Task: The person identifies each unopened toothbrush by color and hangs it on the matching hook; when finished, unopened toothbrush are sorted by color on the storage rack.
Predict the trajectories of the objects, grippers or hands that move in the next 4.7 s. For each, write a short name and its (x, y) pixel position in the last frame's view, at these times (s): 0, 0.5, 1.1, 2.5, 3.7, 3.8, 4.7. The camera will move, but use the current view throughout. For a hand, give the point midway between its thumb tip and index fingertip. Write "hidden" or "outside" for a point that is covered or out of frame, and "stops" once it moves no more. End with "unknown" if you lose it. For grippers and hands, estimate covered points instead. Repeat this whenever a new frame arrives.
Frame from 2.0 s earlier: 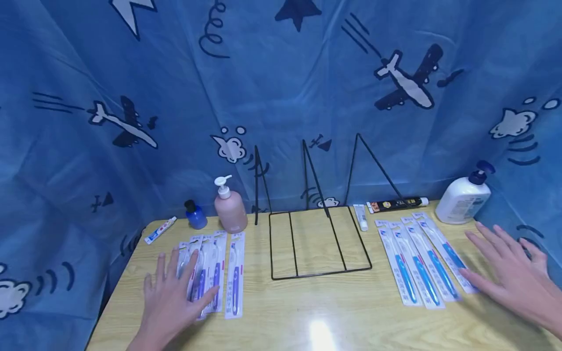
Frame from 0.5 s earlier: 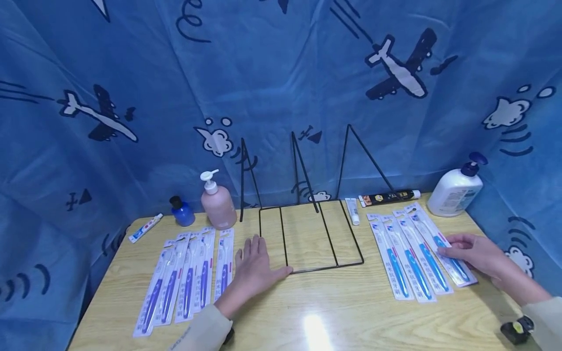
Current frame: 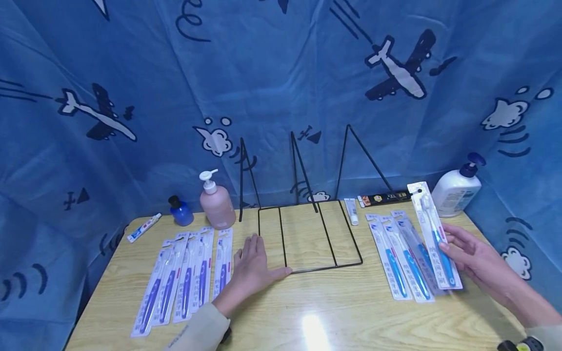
packaged blue toothbrush: (436, 237) (421, 229) (394, 234) (348, 159) stops
packaged blue toothbrush: (421, 253) (421, 253) hidden hidden (422, 253) (423, 253) (433, 261)
right hand: (427, 230) (418, 235) (393, 240) (355, 168) (418, 249) unknown

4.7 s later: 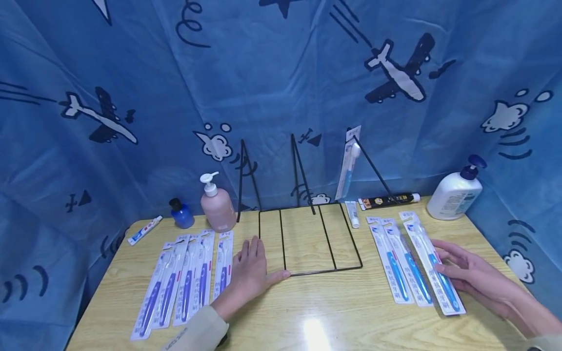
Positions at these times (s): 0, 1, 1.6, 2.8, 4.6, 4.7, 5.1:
packaged blue toothbrush: (434, 263) (412, 244) (387, 229) (356, 171) (350, 173) stops
packaged blue toothbrush: (408, 262) (408, 262) (408, 262) (408, 262) (422, 266) (427, 270) (425, 278)
right hand: (423, 248) (410, 243) (387, 230) (361, 177) (419, 267) stops

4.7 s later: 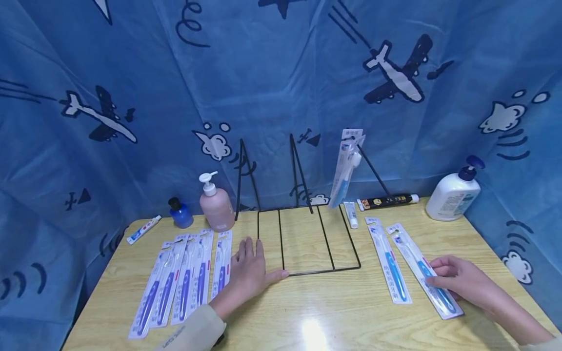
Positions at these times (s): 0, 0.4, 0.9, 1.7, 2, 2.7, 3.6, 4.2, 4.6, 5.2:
packaged blue toothbrush: (424, 270) (423, 278) (422, 245) (386, 231) (370, 202) (353, 182) stops
packaged blue toothbrush: (389, 260) (389, 260) (389, 260) (389, 260) (389, 260) (389, 260) (387, 261) (401, 283) (400, 279) (416, 250)
right hand: (419, 267) (417, 264) (417, 249) (386, 236) (368, 213) (365, 195) (387, 255) (393, 271) (395, 265) (412, 249)

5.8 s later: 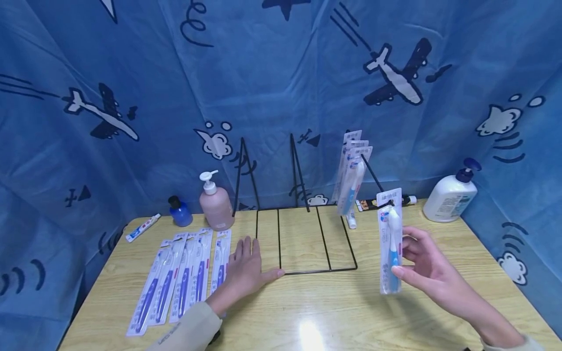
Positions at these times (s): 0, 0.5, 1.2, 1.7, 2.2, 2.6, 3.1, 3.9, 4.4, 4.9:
packaged blue toothbrush: (391, 242) (370, 212) (357, 194) stops
packaged purple toothbrush: (148, 288) (148, 288) (148, 288) (148, 288) (148, 288) (148, 288) (149, 287) (150, 285) (136, 293) (149, 269)
left hand: (270, 249) (270, 249) (270, 250) (270, 249) (269, 250) (258, 247) (190, 247) (151, 277) (144, 287) (158, 265)
right hand: (389, 245) (368, 217) (359, 210) (340, 249) (321, 249) (317, 245) stops

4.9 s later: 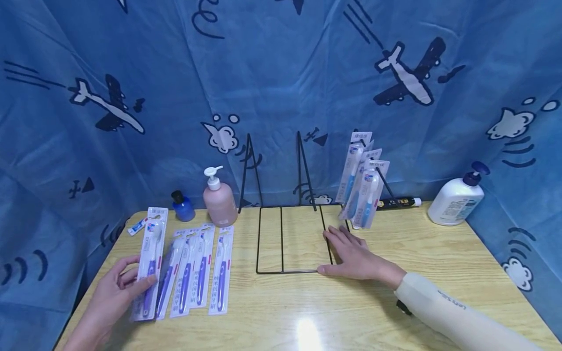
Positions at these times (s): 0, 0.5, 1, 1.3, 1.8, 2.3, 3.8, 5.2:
packaged purple toothbrush: (151, 264) (183, 246) (235, 253) (242, 248) (244, 214) (250, 182) (251, 168) (251, 168)
packaged purple toothbrush: (168, 277) (168, 277) (168, 277) (168, 277) (168, 277) (168, 277) (168, 277) (152, 278)
left hand: (160, 260) (195, 248) (238, 262) (244, 257) (248, 225) (252, 196) (220, 205) (168, 268)

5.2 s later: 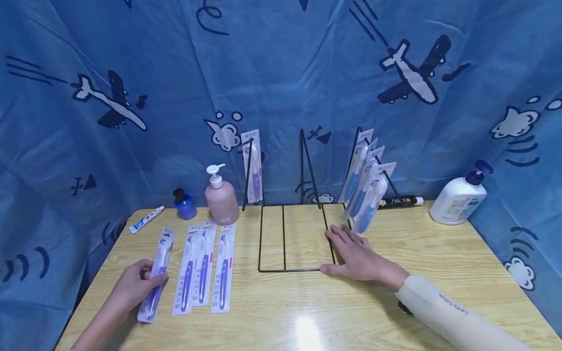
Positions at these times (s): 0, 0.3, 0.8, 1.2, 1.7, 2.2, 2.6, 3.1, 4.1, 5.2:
packaged purple toothbrush: (156, 276) (155, 274) (177, 254) (210, 252) (245, 253) (248, 227) (252, 190) (253, 178) stops
packaged purple toothbrush: (187, 270) (187, 270) (187, 270) (187, 270) (187, 270) (187, 270) (187, 270) (187, 270) (187, 270) (169, 273)
left hand: (170, 266) (166, 263) (187, 248) (220, 253) (250, 257) (253, 233) (255, 200) (254, 183) (188, 234) (183, 261)

